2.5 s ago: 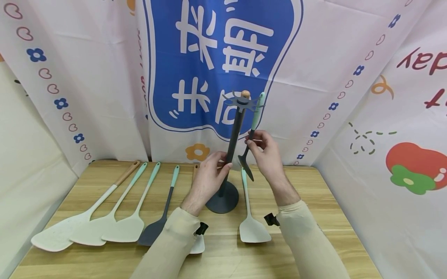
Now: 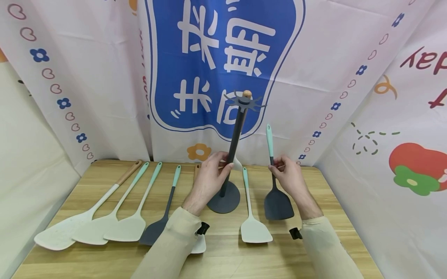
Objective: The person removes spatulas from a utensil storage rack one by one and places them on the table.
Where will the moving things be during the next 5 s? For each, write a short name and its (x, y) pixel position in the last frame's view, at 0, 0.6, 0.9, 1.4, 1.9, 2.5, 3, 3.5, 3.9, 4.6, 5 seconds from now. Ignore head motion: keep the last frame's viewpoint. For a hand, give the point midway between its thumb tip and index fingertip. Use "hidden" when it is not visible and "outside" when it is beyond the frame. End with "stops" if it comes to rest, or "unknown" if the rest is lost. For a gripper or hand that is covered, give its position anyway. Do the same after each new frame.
dark gray spatula with mint handle: (273, 170) (274, 182) (276, 188) (275, 194) (274, 199) (274, 202) stops
right hand: (265, 165) (265, 175) (266, 180) (266, 186) (265, 190) (265, 192) (264, 194) (262, 180) (261, 173) (257, 159) (250, 149)

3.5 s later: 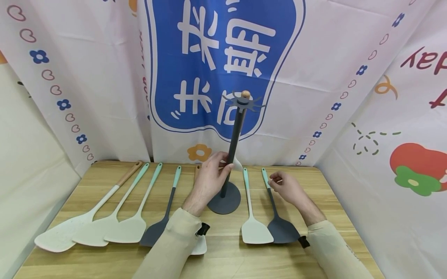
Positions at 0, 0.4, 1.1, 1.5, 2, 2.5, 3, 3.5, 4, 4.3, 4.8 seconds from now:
white spatula with wooden handle: (237, 136) (237, 136) (237, 136) (237, 136) (237, 136) (237, 136) (242, 138) (246, 136) (252, 135) (257, 135) (266, 139)
right hand: (263, 180) (262, 174) (257, 160) (250, 150) (247, 140) (238, 133) (235, 134) (238, 132) (244, 129) (249, 130) (258, 134)

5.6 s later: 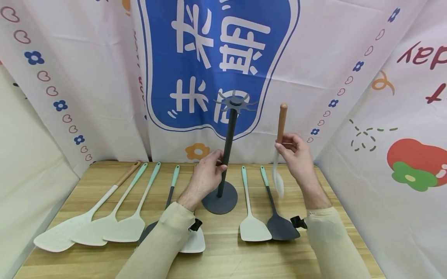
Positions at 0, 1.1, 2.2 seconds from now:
white spatula with wooden handle: (279, 146) (297, 169) (300, 187)
right hand: (271, 140) (289, 157) (292, 172)

